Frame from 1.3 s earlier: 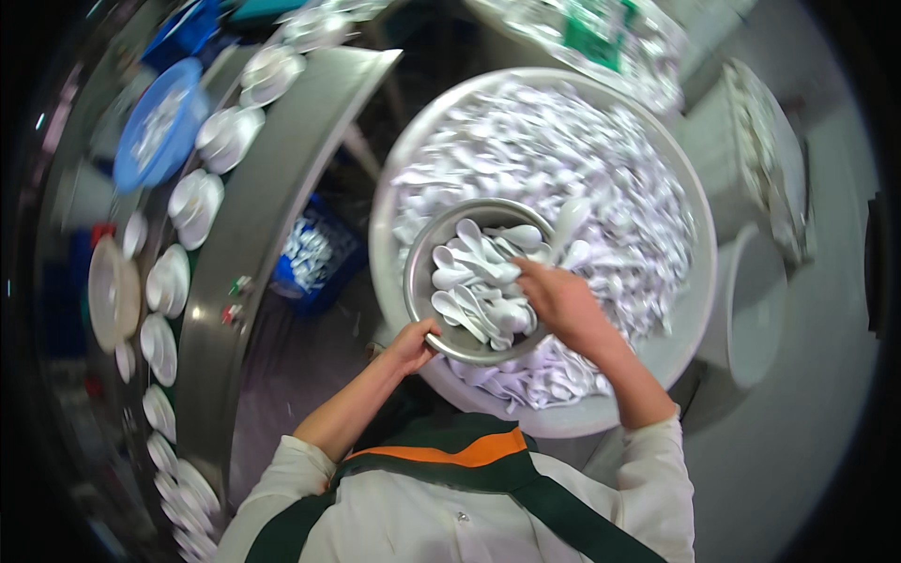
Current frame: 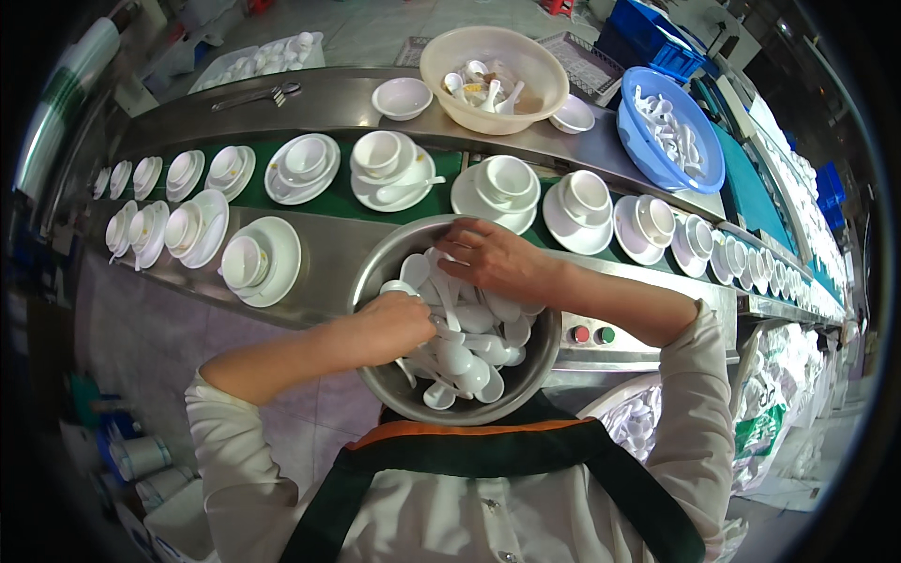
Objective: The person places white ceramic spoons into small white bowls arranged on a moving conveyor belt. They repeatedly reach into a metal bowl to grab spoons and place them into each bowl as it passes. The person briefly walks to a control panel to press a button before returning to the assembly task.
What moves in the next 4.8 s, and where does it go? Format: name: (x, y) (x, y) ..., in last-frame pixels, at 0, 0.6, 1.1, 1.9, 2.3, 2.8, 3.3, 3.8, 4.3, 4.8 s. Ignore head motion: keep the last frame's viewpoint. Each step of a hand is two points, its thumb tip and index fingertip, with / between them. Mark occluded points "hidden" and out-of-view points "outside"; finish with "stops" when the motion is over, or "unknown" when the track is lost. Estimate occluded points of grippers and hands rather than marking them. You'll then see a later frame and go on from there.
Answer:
white ceramic spoon: hidden hidden hidden hidden (543, 254) (557, 221) hidden hidden hidden hidden
white ceramic spoon: hidden hidden hidden hidden hidden hidden (518, 347) (507, 188) (505, 211) hidden
left hand: (411, 341)/(412, 337) (387, 192)/(380, 194) (440, 295)/(457, 282) (440, 197)/(434, 192) (415, 200)/(411, 195) (504, 304)/(529, 277) (520, 339)/(518, 331) (495, 190)/(493, 188) (508, 223)/(503, 210) (560, 307)/(555, 299)
right hand: (472, 271)/(453, 260) (522, 234)/(531, 223) (521, 296)/(522, 265) (529, 300)/(524, 262) (565, 274)/(564, 261) (566, 226)/(565, 221) (575, 306)/(572, 285) (618, 241)/(621, 244) (561, 295)/(560, 281) (625, 248)/(622, 249)

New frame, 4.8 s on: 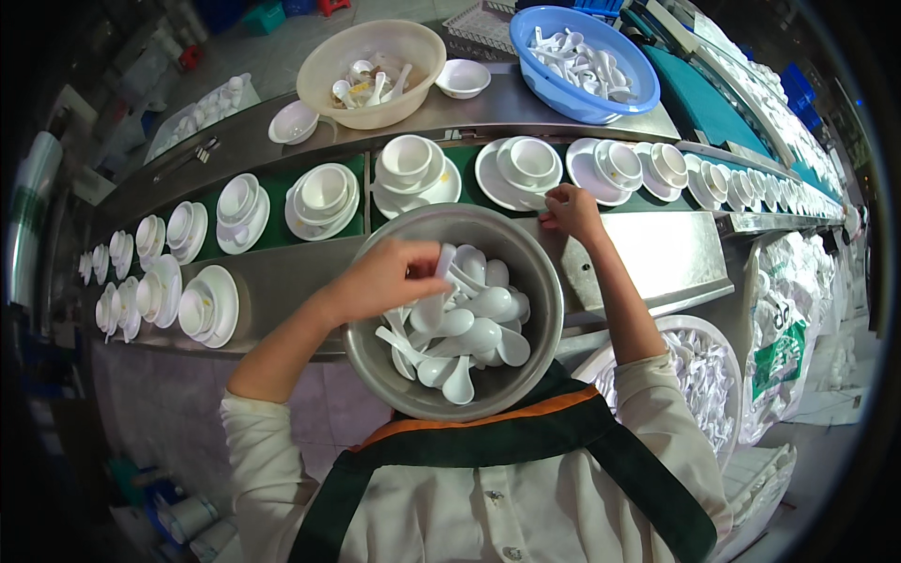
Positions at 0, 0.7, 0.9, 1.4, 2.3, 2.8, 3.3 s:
white ceramic spoon: hidden hidden (453, 274) (461, 264) (381, 158) (325, 179) hidden
left hand: (447, 289)/(442, 280) (447, 295)/(459, 273) (441, 290)/(435, 276) (474, 249)/(473, 249) (406, 184)/(410, 175) (338, 205)/(343, 196) (301, 215)/(292, 210)
right hand: (549, 199)/(548, 200) (541, 197)/(541, 193) (528, 213)/(529, 192) (503, 268)/(504, 246) (494, 305)/(489, 270) (487, 291)/(480, 258) (509, 272)/(503, 239)

